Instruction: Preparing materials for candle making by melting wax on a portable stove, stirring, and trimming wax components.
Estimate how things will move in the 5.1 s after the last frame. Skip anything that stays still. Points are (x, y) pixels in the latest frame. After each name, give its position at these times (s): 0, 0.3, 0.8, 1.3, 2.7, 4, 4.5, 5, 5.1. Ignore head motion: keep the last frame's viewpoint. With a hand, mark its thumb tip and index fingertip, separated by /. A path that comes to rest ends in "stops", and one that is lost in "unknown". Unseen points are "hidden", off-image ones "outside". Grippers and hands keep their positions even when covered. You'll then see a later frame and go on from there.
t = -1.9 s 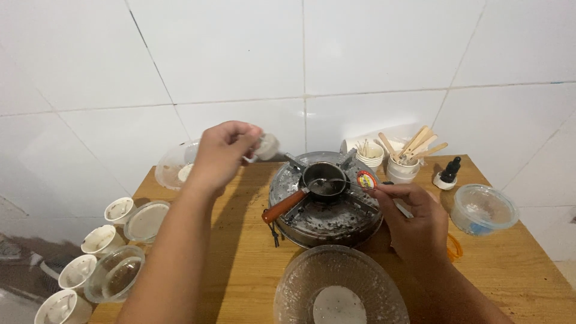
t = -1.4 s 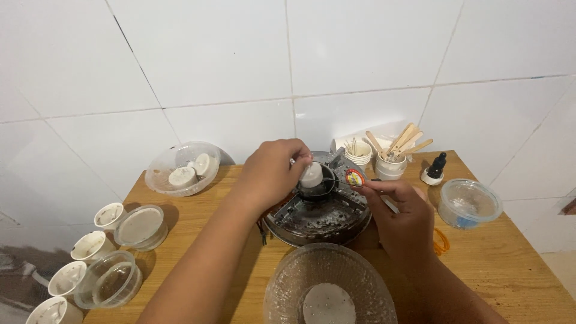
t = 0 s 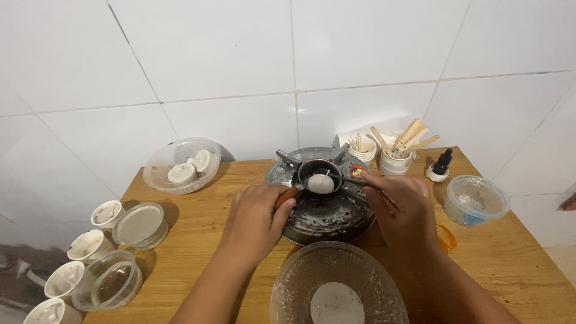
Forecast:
small white tealight candle: (320, 184) (310, 170) (238, 165) (240, 184) (244, 186) (257, 159) (241, 157) (253, 155) (256, 155)
small black pot with wooden handle: (320, 178) (308, 168) (235, 164) (238, 183) (241, 184) (252, 155) (237, 153) (248, 151) (250, 152)
thin metal spoon: (347, 179) (337, 163) (255, 147) (259, 168) (263, 169) (281, 145) (264, 142) (274, 140) (276, 139)
left hand: (294, 201)/(289, 193) (280, 196)/(278, 186) (220, 187)/(216, 190) (227, 203)/(221, 211) (233, 212)/(224, 217) (241, 193)/(234, 194) (232, 191)/(224, 193) (237, 189)/(235, 190) (237, 188)/(236, 188)
right hand: (368, 190)/(369, 173) (371, 190)/(378, 156) (377, 186)/(381, 170) (371, 187)/(376, 176) (385, 179)/(380, 174) (374, 181)/(372, 176) (362, 186)/(365, 171) (358, 184)/(368, 166) (357, 184)/(368, 166)

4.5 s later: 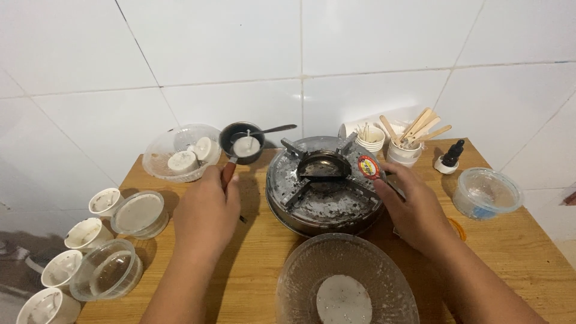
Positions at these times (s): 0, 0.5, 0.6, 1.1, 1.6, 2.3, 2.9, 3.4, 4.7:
small white tealight candle: (246, 146) (258, 144) (261, 144) (314, 160) (319, 165) (311, 158) (313, 157) (313, 157) (190, 157)
small black pot with wooden handle: (241, 142) (253, 140) (255, 141) (315, 154) (320, 161) (312, 156) stops
thin metal spoon: (270, 131) (281, 128) (283, 128) (347, 159) (348, 162) (339, 158) (340, 164) stops
left hand: (236, 182)/(227, 184) (241, 180)/(238, 181) (242, 179)/(240, 179) (291, 192)/(295, 182) (297, 188)/(293, 175) (287, 177)/(280, 168) (287, 176)/(279, 170) (308, 154)/(295, 144) (178, 146)/(175, 144)
right hand: (372, 178)/(375, 162) (369, 176)/(378, 157) (368, 176)/(378, 158) (368, 182)/(379, 159) (366, 182)/(376, 158) (368, 185)/(380, 151) (370, 182)/(387, 143) (373, 182)/(385, 150) (379, 179)/(381, 153)

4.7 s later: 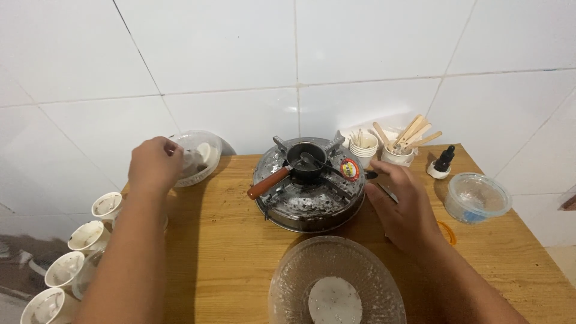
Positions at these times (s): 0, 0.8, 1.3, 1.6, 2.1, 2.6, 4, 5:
small black pot with wooden handle: (306, 161) (306, 161) (300, 162) (298, 156) (286, 149) (286, 147) stops
thin metal spoon: (326, 167) (326, 167) (314, 176) (314, 171) (304, 153) (309, 153) stops
round metal portable stove: (309, 184) (309, 184) (302, 181) (301, 177) (289, 170) stops
left hand: (178, 151)/(176, 150) (281, 206)/(270, 180) (271, 188)/(269, 174) (267, 177)/(264, 163) (258, 166)/(254, 154) (259, 162)/(255, 151) (259, 165)/(257, 154) (259, 163)/(255, 150)
right hand: (370, 183)/(372, 158) (381, 186)/(371, 209) (367, 195)/(352, 193) (364, 197)/(348, 193) (345, 205)/(329, 191) (345, 205)/(329, 189) (341, 210)/(330, 193) (339, 206)/(328, 196)

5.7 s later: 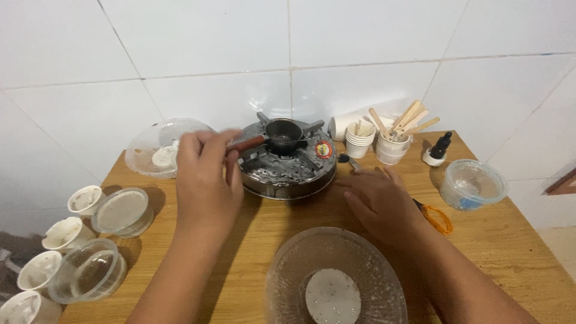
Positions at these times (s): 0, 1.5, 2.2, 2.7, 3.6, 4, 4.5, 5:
large round wax block: (333, 296) (331, 263) (327, 236) (319, 217) (318, 222) (313, 224) (324, 277) (321, 275)
yellow-handled knife: (357, 168) (357, 168) (357, 168) (357, 168) (357, 168) (357, 168) (376, 198) (377, 200)
orange-handled scissors: (424, 211) (424, 211) (396, 189) (416, 205) (425, 204) (420, 199) (406, 211) (406, 211)
left hand: (239, 157)/(242, 136) (346, 294)/(332, 243) (334, 275)/(326, 194) (326, 247)/(315, 186) (313, 214)/(307, 191) (310, 210)/(315, 196) (329, 265)/(340, 241) outside/(345, 253)
right hand: (340, 190)/(335, 182) (382, 198)/(400, 206) (385, 204)/(400, 208) (428, 215)/(430, 218) (434, 219)/(458, 211) (429, 215)/(443, 224) (383, 218)/(400, 206) (392, 210)/(403, 215)

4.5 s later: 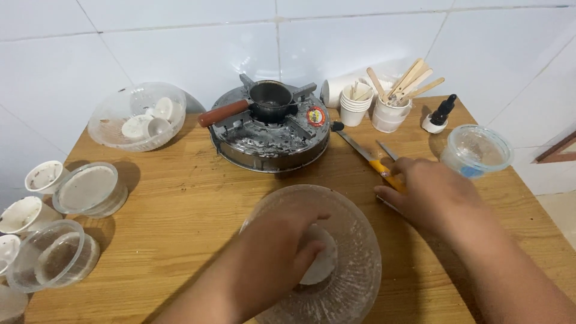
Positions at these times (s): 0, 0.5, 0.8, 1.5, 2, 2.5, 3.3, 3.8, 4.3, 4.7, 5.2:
large round wax block: (314, 255) (309, 255) (309, 255) (309, 255) (309, 255) (309, 255) (305, 247) (300, 236) stops
yellow-handled knife: (376, 165) (378, 167) (386, 159) (387, 181) (385, 185) (422, 178) (373, 254) (341, 237) (324, 250) (319, 248) (316, 250)
left hand: (319, 242)/(331, 215) outside/(337, 228) (326, 314)/(333, 208) (306, 221)/(328, 201) (337, 252)/(300, 215) (319, 266)/(313, 224) (308, 280)/(289, 233) (302, 271)/(268, 239) (304, 271)/(270, 237) (302, 269)/(268, 244) (302, 268)/(267, 246)
right hand: (378, 190)/(395, 177) (387, 181)/(399, 185) (402, 166)/(409, 169) (363, 181)/(362, 176) (363, 182)/(360, 175) (424, 180)/(415, 183) (440, 319)/(434, 304) (422, 273)/(416, 250) (393, 317)/outside (378, 309)/(389, 318) (379, 322)/(397, 319)

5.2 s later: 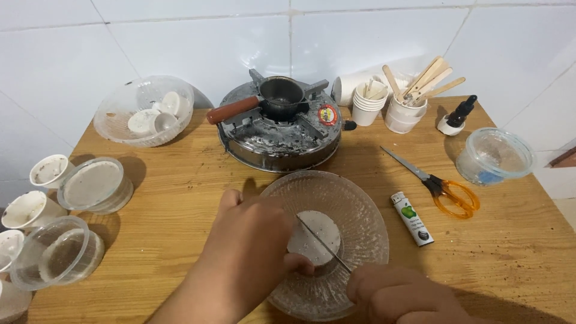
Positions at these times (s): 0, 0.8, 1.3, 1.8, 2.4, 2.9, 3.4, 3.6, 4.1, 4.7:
large round wax block: (314, 238) (315, 238) (316, 237) (316, 237) (316, 237) (320, 238) (320, 239) (322, 240) (322, 240) (321, 249)
yellow-handled knife: (349, 271) (347, 261) (344, 256) (339, 250) (343, 253) (351, 255) (343, 253) (336, 254) (357, 249) (414, 209)
left hand: (312, 273)/(276, 249) (311, 268)/(278, 245) (313, 266)/(280, 239) (316, 265)/(284, 240) (326, 267)/(289, 241) (329, 267)/(294, 240) (329, 269)/(294, 241) (331, 273)/(297, 240) (335, 273)/(296, 238) (319, 284)/(303, 227)
right hand: outside outside outside/(415, 317) (385, 315)/(399, 312) (392, 321)/(408, 313) (404, 323)/(414, 318) (383, 319)/(403, 315) (369, 320)/(381, 311) (424, 308)/(434, 310) (525, 184)/(506, 211)

